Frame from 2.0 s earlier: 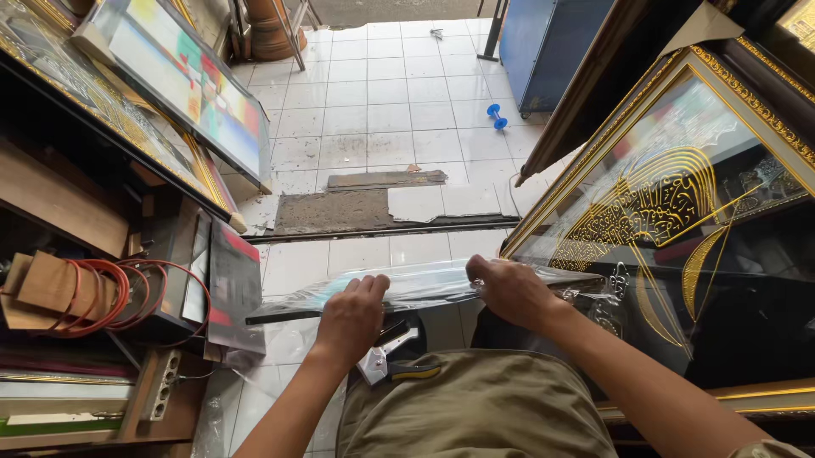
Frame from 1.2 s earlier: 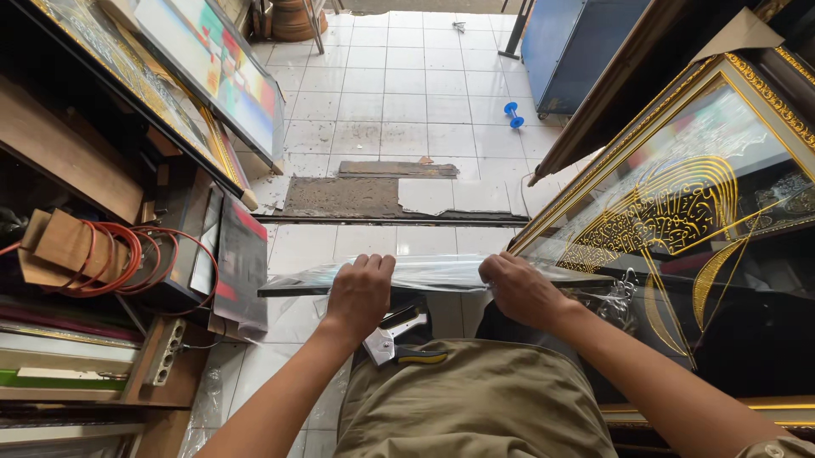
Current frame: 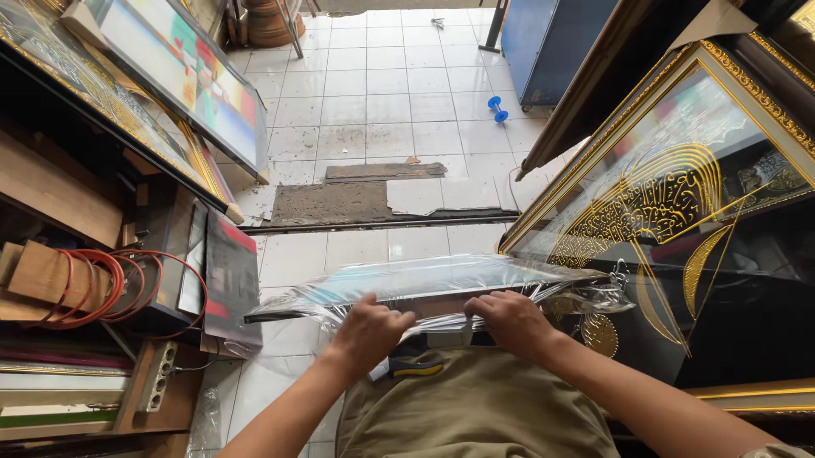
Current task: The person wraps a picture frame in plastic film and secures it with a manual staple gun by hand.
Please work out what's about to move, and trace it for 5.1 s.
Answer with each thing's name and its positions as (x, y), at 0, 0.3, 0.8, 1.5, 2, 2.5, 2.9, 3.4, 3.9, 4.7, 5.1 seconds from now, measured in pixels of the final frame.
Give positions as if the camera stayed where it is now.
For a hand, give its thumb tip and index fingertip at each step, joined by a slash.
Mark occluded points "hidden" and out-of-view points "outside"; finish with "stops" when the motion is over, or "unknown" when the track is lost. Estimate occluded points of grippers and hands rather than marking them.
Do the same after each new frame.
left hand: (401, 331)/(405, 327) (410, 318)/(418, 310) (411, 316)/(425, 301) (416, 321)/(418, 310) (426, 325)/(422, 314) (437, 319)/(420, 304) (438, 322)/(422, 305) (429, 324)/(423, 301) (431, 303)/(430, 302) (423, 299)/(428, 303) (423, 304)/(432, 310)
right hand: (485, 314)/(469, 311) (458, 324)/(473, 314) (468, 299)/(456, 298) (473, 311)/(472, 308) (473, 312)/(473, 311) (474, 313)/(472, 314) (471, 310)/(471, 313) (452, 326)/(464, 307) (463, 298)/(448, 292) (464, 293)/(465, 295) (473, 295)/(463, 289)

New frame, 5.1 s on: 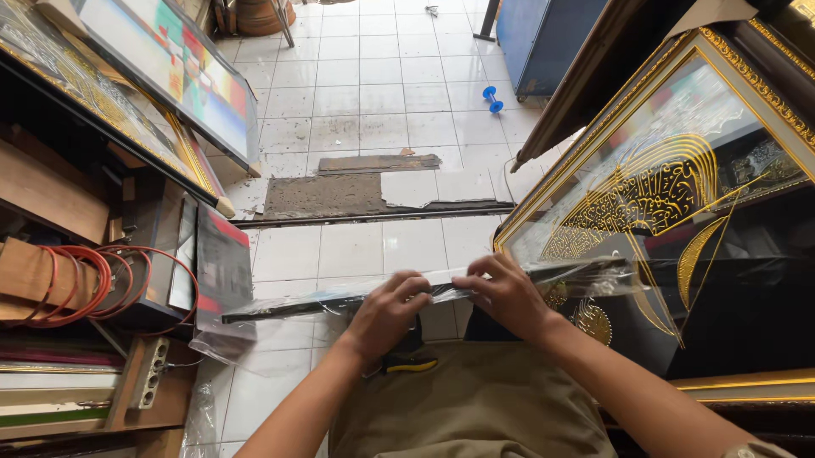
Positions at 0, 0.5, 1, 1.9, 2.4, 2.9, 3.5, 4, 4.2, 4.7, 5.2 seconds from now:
picture frame wrapped in clear plastic film: (427, 291) (425, 289) (428, 287) (428, 257) (415, 222) (407, 209) stops
silver manual staple gun: (390, 337) (390, 337) (390, 337) (390, 337) (390, 337) (390, 337) (390, 337) (390, 337) (372, 330) (397, 305) (449, 209)
left hand: (417, 300)/(426, 306) (420, 311)/(422, 315) (424, 308)/(421, 311) (417, 256)/(419, 265) (413, 193)/(413, 200) (421, 176)/(406, 177) (413, 169)/(408, 162) (413, 168)/(405, 163) (412, 172)/(401, 161) (417, 175)/(403, 163) (413, 169)/(404, 163)
right hand: (468, 290)/(457, 284) (461, 309)/(455, 309) (462, 305)/(468, 305) (462, 256)/(467, 265) (446, 194)/(456, 189) (433, 172)/(449, 172) (436, 169)/(451, 166) (421, 205)/(427, 199) (394, 349)/(390, 329) (421, 325)/(407, 306) (452, 234)/(445, 228)

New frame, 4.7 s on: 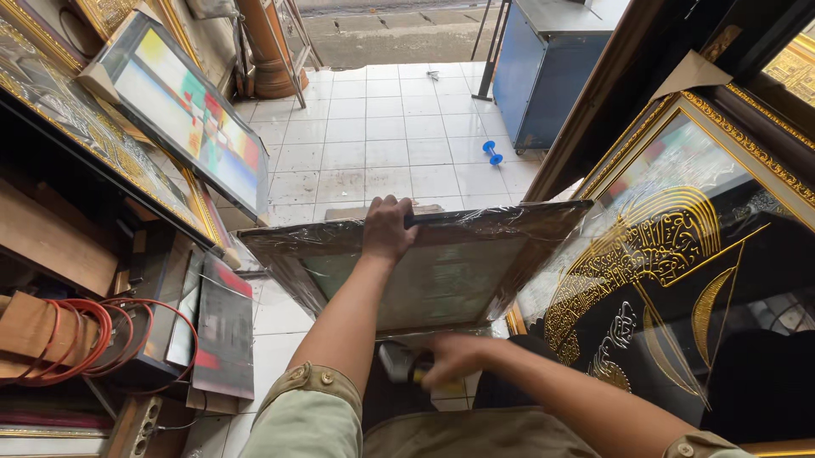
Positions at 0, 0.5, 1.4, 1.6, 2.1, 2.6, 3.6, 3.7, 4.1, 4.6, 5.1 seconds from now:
picture frame wrapped in clear plastic film: (410, 267) (412, 267) (407, 271) (406, 272) (409, 271) (409, 273) (411, 277) (411, 279) (411, 281) (410, 279) (387, 284)
silver manual staple gun: (405, 365) (457, 266) (447, 251) (446, 252) (439, 259) (432, 250) (410, 380) (407, 381) (390, 398) (414, 388) (409, 407)
left hand: (421, 228)/(408, 217) (418, 222)/(409, 217) (418, 227)/(410, 220) (416, 228)/(409, 220) (404, 231)/(411, 218) (406, 232)/(411, 218) (413, 249)/(413, 227) (409, 251)/(414, 227) (390, 254)/(412, 234) (405, 267)/(409, 238) (368, 257)/(372, 237)
right hand: (428, 384)/(413, 363) (458, 286)/(451, 281) (435, 272)/(454, 245) (438, 271)/(454, 243) (442, 283)/(444, 257) (428, 272)/(442, 244) (378, 422)/(373, 415) (377, 427)/(364, 417) (430, 324)/(430, 316) (391, 431)/(368, 417) (496, 263)/(477, 210)

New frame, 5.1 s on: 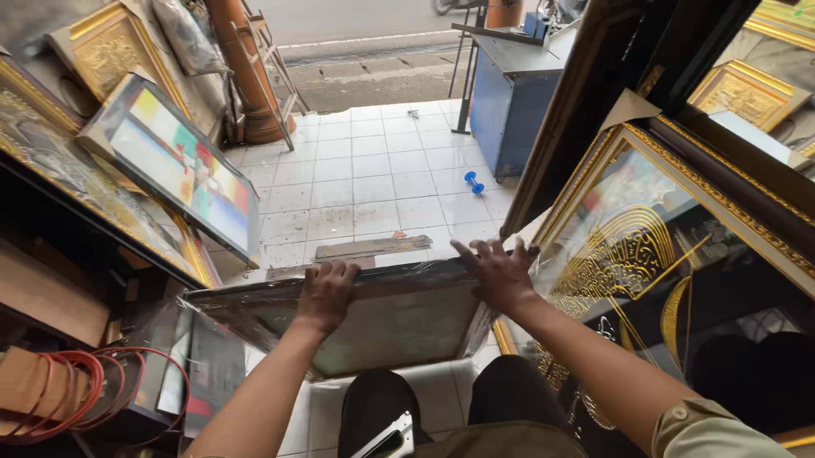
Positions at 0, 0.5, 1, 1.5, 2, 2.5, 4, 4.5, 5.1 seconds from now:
picture frame wrapped in clear plastic film: (372, 318) (344, 321) (343, 317) (338, 323) (337, 326) (338, 323) (338, 325) (333, 327) (337, 335)
silver manual staple gun: (388, 440) (388, 440) (388, 440) (388, 440) (388, 440) (388, 440) (388, 440) (388, 440) (391, 420)
left hand: (353, 293)/(355, 273) (322, 289)/(315, 266) (402, 301)/(396, 252) (407, 292)/(397, 268) (399, 285)/(398, 282) (408, 278)/(413, 276) (416, 278)/(409, 280) (407, 272)/(399, 264) (411, 276)/(401, 268)
right hand: (477, 290)/(454, 241) (484, 271)/(478, 273) (445, 290)/(427, 239) (461, 269)/(450, 264) (458, 279)/(451, 282) (444, 274)/(434, 269) (430, 271)/(444, 270) (425, 273)/(439, 271) outside

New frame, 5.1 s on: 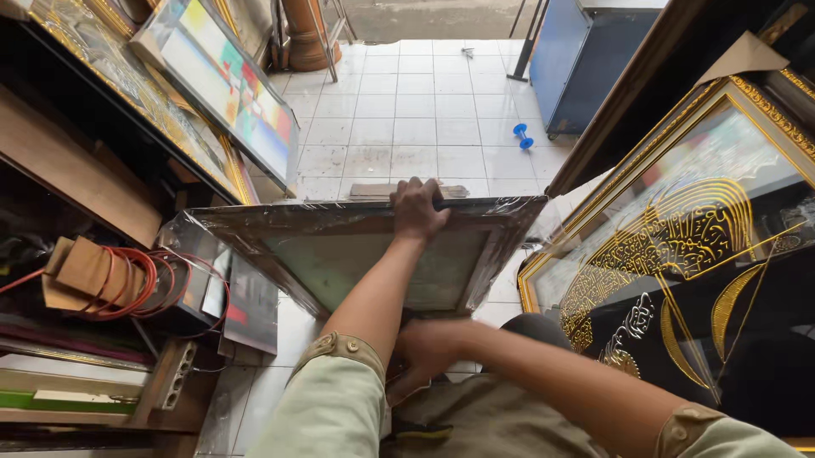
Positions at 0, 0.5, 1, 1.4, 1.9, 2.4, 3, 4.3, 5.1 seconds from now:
picture frame wrapped in clear plastic film: (369, 257) (371, 249) (370, 249) (370, 249) (367, 263) (370, 289) (363, 327) (388, 249) (378, 231)
silver manual staple gun: (415, 341) (415, 326) (475, 220) (478, 222) (492, 246) (487, 287) (505, 313) (482, 232) (457, 229)
left hand: (448, 211)/(438, 201) (448, 207)/(438, 197) (450, 204)/(440, 194) (450, 203)/(440, 193) (446, 227)/(442, 212) (424, 280)/(405, 266) (437, 329)/(417, 325) (424, 220)/(426, 209) (419, 186)/(419, 190)
right hand: (391, 402)/(386, 381) (433, 341)/(436, 339) (461, 240)/(489, 217) (476, 235)/(491, 214) (485, 270)/(497, 239) (486, 324)/(489, 281) (496, 343)/(505, 310) (479, 254)/(481, 237) (437, 239)/(462, 224)

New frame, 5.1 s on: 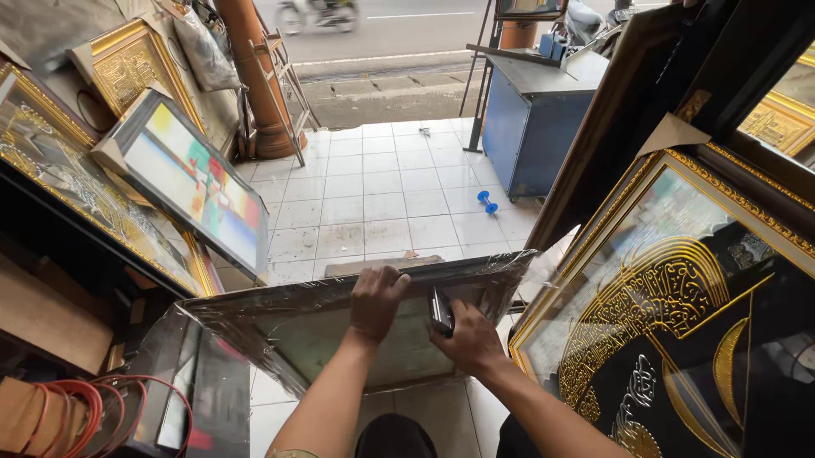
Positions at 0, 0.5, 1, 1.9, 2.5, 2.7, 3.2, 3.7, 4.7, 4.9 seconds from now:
picture frame wrapped in clear plastic film: (362, 331) (359, 328) (359, 329) (370, 359) (381, 363) (371, 351) (374, 334) stops
silver manual staple gun: (442, 312) (431, 298) (429, 295) outside outside outside outside hidden hidden hidden
left hand: (400, 277)/(401, 282) (399, 281)/(398, 287) (398, 283)/(398, 284) (395, 331)/(405, 332) (402, 334)/(417, 320) (391, 318)/(405, 308) (475, 302)/(476, 255) (475, 288)/(483, 258) (506, 267)/(483, 266) (504, 271)/(483, 265)
right hand: (426, 331)/(449, 310) (418, 322)/(439, 294) (421, 321)/(437, 289) outside (433, 422)/(427, 393) (521, 323)/(518, 278) (540, 281)/(523, 258) (565, 275)/(575, 273) (521, 282)/(525, 276) (520, 283)/(539, 275)

